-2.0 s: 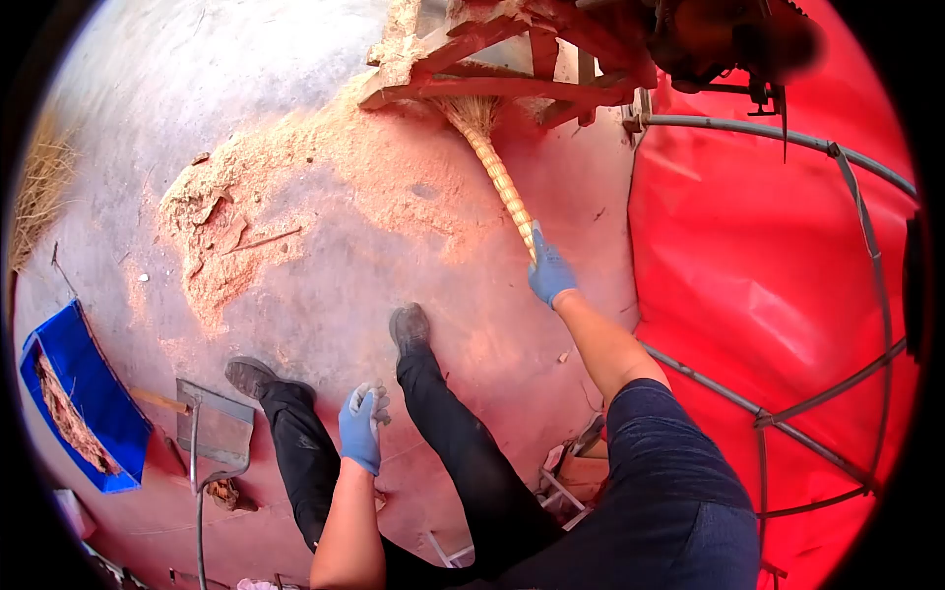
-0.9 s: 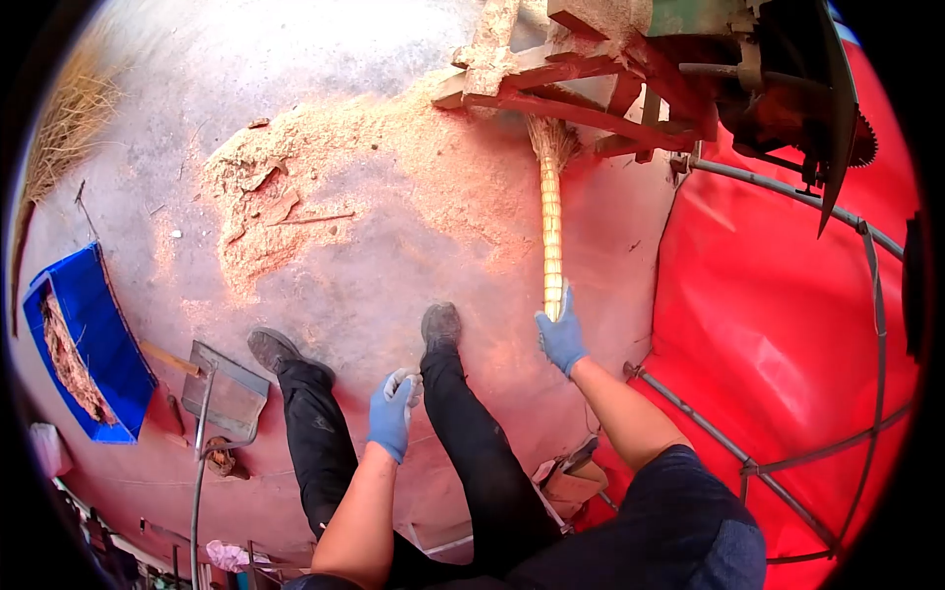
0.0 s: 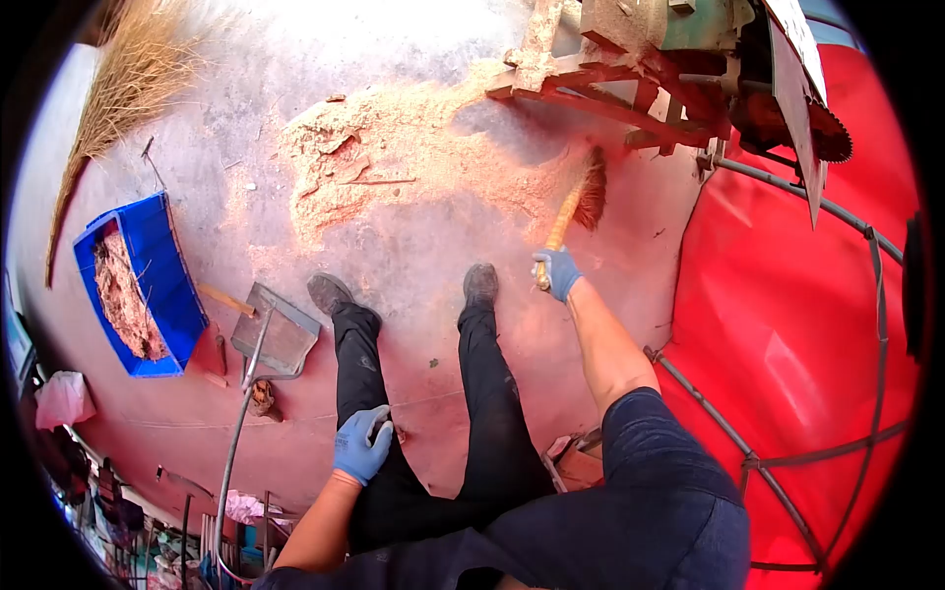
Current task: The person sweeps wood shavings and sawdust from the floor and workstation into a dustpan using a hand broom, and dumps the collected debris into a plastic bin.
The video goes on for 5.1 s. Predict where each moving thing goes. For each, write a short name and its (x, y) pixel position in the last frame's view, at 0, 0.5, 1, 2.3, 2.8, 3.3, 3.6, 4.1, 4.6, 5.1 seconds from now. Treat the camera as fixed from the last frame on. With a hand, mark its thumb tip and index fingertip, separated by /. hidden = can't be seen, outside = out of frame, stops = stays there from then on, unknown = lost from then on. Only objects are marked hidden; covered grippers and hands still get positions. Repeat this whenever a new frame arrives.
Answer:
short straw hand broom: (571, 206) (424, 125) (324, 116) (337, 146) (563, 277) (307, 278) (350, 297) (481, 355) (460, 302) (411, 136)
long-handled metal dustpan: (275, 333) (275, 333) (275, 333) (275, 333) (275, 333) (275, 333) (275, 333) (269, 532) (234, 544) (143, 461)
left hand: (387, 423)/(385, 406) (375, 412)/(370, 399) (355, 411)/(351, 398) (363, 417)/(358, 403) (339, 422)/(335, 407) (325, 463)/(307, 446) (229, 570)/(199, 569) outside/(225, 589) outside/(210, 580) (176, 533)/(164, 514)
right hand: (538, 249)/(537, 256) (414, 265)/(460, 214) (313, 225)/(329, 213) (334, 242)/(349, 225) (557, 336)/(572, 318) (301, 312)/(307, 313) (416, 335)/(414, 340) (508, 391)/(511, 384) (486, 372)/(490, 347) (435, 238)/(444, 200)

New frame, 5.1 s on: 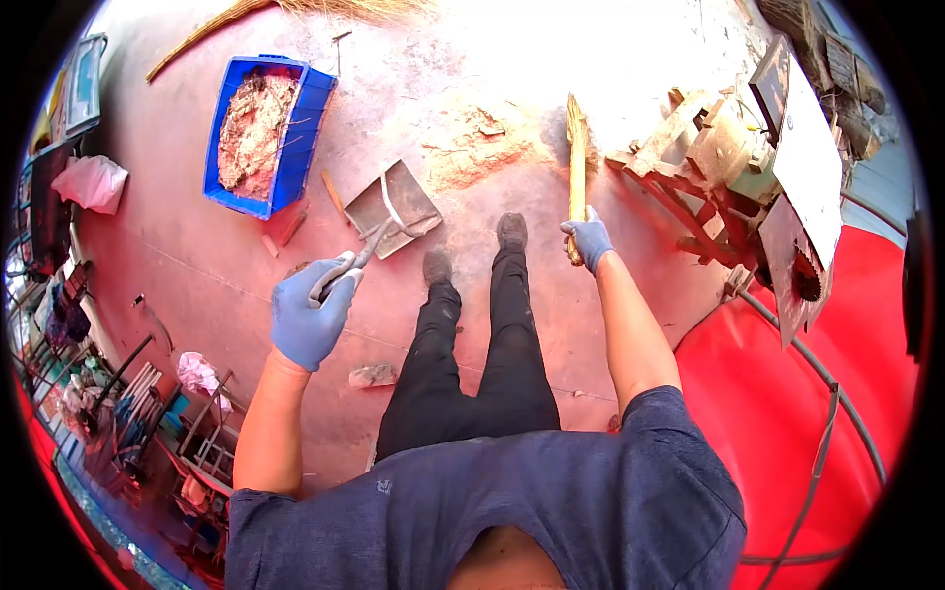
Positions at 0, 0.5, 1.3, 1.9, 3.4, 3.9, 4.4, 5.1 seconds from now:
short straw hand broom: (577, 165) (522, 137) (493, 112) (473, 101) (622, 370) (602, 413) (599, 397) (604, 384)
long-handled metal dustpan: (393, 211) (493, 122) (485, 117) (414, 162) (130, 433) (123, 301) (135, 269) (118, 335)
left hand: (352, 274)/(349, 257) (458, 183)/(451, 169) (406, 166)/(401, 154) (335, 279)/(327, 267) unknown
right hand: (562, 225)/(573, 208) (487, 180)/(490, 182) (511, 177)/(511, 163) (556, 142)/(536, 117) (619, 447)/(640, 412) (586, 481)/(608, 456) (573, 485)/(596, 461) (585, 468)/(608, 439)

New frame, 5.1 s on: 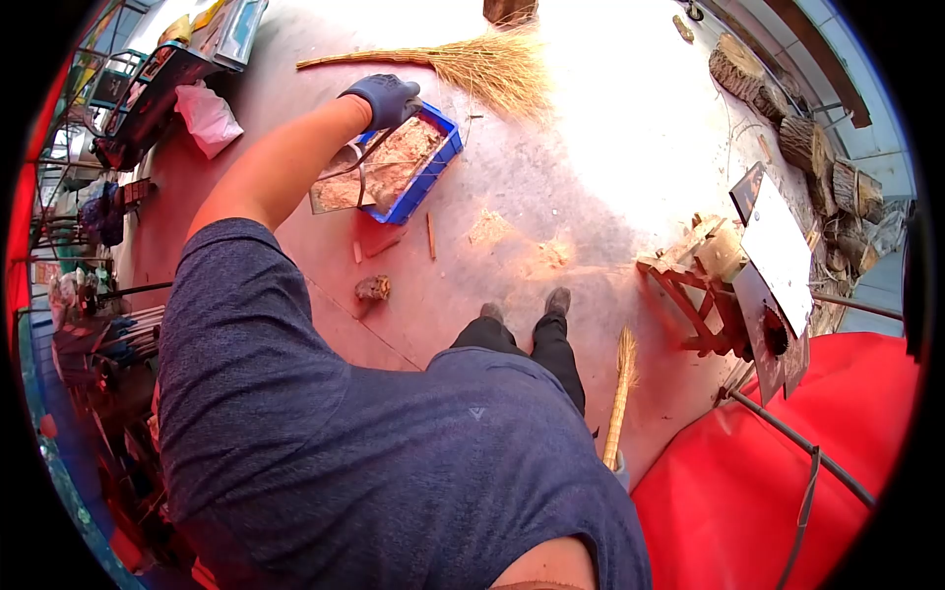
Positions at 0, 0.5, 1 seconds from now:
long-handled metal dustpan: (344, 180) (338, 180) (324, 193)
left hand: (418, 103)/(404, 101) (411, 98)/(399, 94) (390, 68)/(376, 67)

